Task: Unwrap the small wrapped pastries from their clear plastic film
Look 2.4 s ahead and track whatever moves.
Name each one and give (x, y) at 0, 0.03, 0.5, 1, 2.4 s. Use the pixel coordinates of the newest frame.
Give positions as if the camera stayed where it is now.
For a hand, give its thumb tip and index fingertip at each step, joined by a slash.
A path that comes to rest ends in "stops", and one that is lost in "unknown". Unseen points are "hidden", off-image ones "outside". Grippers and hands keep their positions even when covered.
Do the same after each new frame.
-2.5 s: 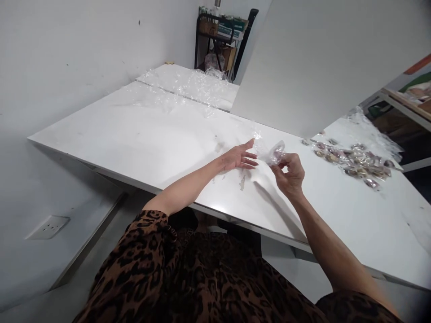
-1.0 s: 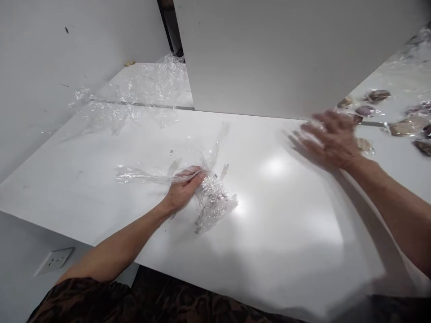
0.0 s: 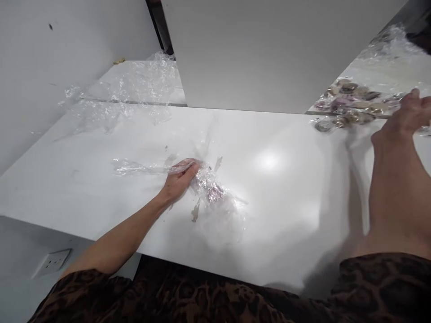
pink pastry in clear packet: (214, 193) (215, 193) (200, 215) (195, 214) (195, 214)
clear plastic film sheet: (205, 184) (205, 184) (203, 191) (193, 173) (176, 189)
left hand: (199, 164)/(200, 168) (198, 164)/(200, 167) (190, 161)/(196, 163) (169, 157)/(205, 163) (158, 157)/(165, 155)

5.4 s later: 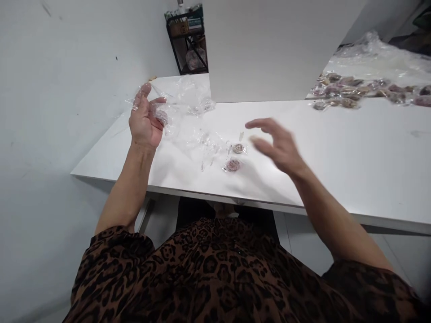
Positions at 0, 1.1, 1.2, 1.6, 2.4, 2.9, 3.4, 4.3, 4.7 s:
clear plastic film sheet: (176, 124) (128, 120) (124, 120) hidden hidden hidden hidden hidden hidden
clear plastic film sheet: (201, 105) (201, 105) (201, 105) (195, 111) (231, 150) (216, 155) (218, 155) (217, 110) (219, 77)
pink pastry in clear packet: hidden hidden (195, 110) (196, 111) (228, 139) (228, 139) (228, 139) (226, 146) (233, 150)
beige pastry in clear packet: hidden hidden hidden hidden (225, 151) (225, 151) (225, 151) (234, 165) (244, 158)
right hand: (239, 145)/(244, 129) (249, 135)/(246, 132) (239, 134)/(235, 131) (206, 118)/(201, 115) (249, 187)/(237, 173) (252, 169)/(252, 174) (246, 157)/(247, 154) (253, 146)/(255, 147) (256, 146)/(256, 141)

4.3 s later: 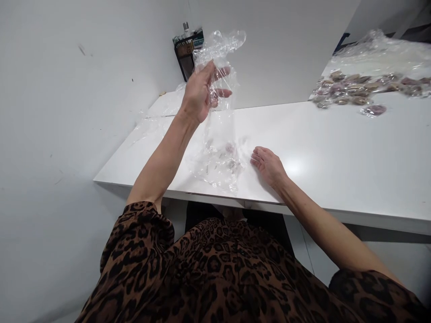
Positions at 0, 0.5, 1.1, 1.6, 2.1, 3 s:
clear plastic film sheet: (220, 117) (216, 88) (194, 104) (177, 116) (207, 165) (175, 178)
pink pastry in clear packet: (230, 149) (235, 152) (225, 159) (257, 151) (296, 151) (287, 146)
beige pastry in clear packet: (233, 165) (245, 160) hidden hidden hidden hidden
left hand: (207, 58)/(217, 66) outside/(185, 15) unknown
right hand: (255, 148)/(256, 149) (257, 147)/(257, 143) (215, 151)/(227, 121) (252, 159)/(250, 153) (304, 155)/(310, 138) (282, 150)/(283, 144)

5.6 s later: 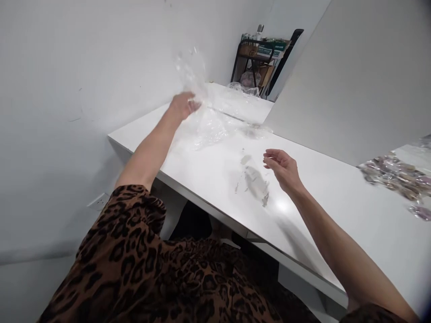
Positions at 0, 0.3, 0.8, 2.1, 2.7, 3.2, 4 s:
clear plastic film sheet: (201, 112) (177, 91) (177, 91) hidden hidden hidden hidden
clear plastic film sheet: (257, 132) (257, 132) hidden (275, 183) (278, 188) (281, 190) (296, 178)
left hand: (194, 91)/(191, 96) (213, 118)/(202, 106) (225, 134)/(225, 121) (279, 150)/(270, 152) (280, 178)/(272, 176) (286, 171)/(279, 172) (283, 182)/(273, 173)
right hand: (264, 159)/(265, 152) (255, 139)/(261, 133) unknown

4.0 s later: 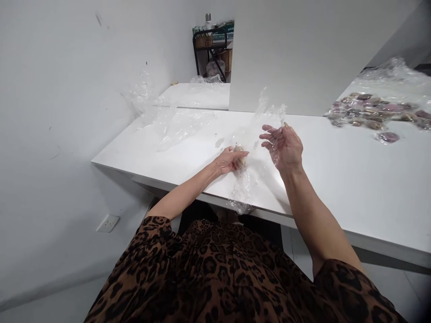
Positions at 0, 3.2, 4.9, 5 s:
clear plastic film sheet: (255, 144) hidden (146, 102) (146, 102)
yellow pastry in clear packet: (239, 161) (216, 163) hidden hidden
right hand: (284, 119)/(278, 132) (233, 168)/(233, 159) unknown

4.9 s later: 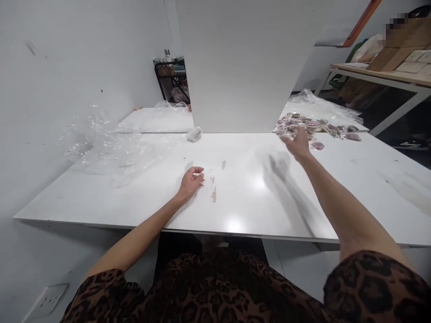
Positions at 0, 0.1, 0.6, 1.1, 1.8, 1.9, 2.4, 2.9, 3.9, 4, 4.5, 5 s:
film-wrapped pastry bundle: (195, 135) (195, 135) (196, 133) (220, 156) (214, 171) (215, 168) (219, 168) (214, 169) (216, 170) (219, 173) (224, 170) (220, 181)
heap of crumpled clear film: (111, 148) (111, 148) (111, 148) (111, 148) (97, 150) (100, 154) (110, 149) (129, 126) (145, 126) stops
left hand: (204, 174)/(203, 170) (198, 164)/(197, 160) (198, 139)/(192, 129) (222, 161)/(218, 158) (161, 152)/(156, 146) (166, 146)/(162, 142) (185, 161)/(177, 151) (148, 141)/(135, 138) (208, 165)/(212, 170) (207, 164)/(214, 174) (215, 170)/(210, 168) (219, 173)/(214, 170)

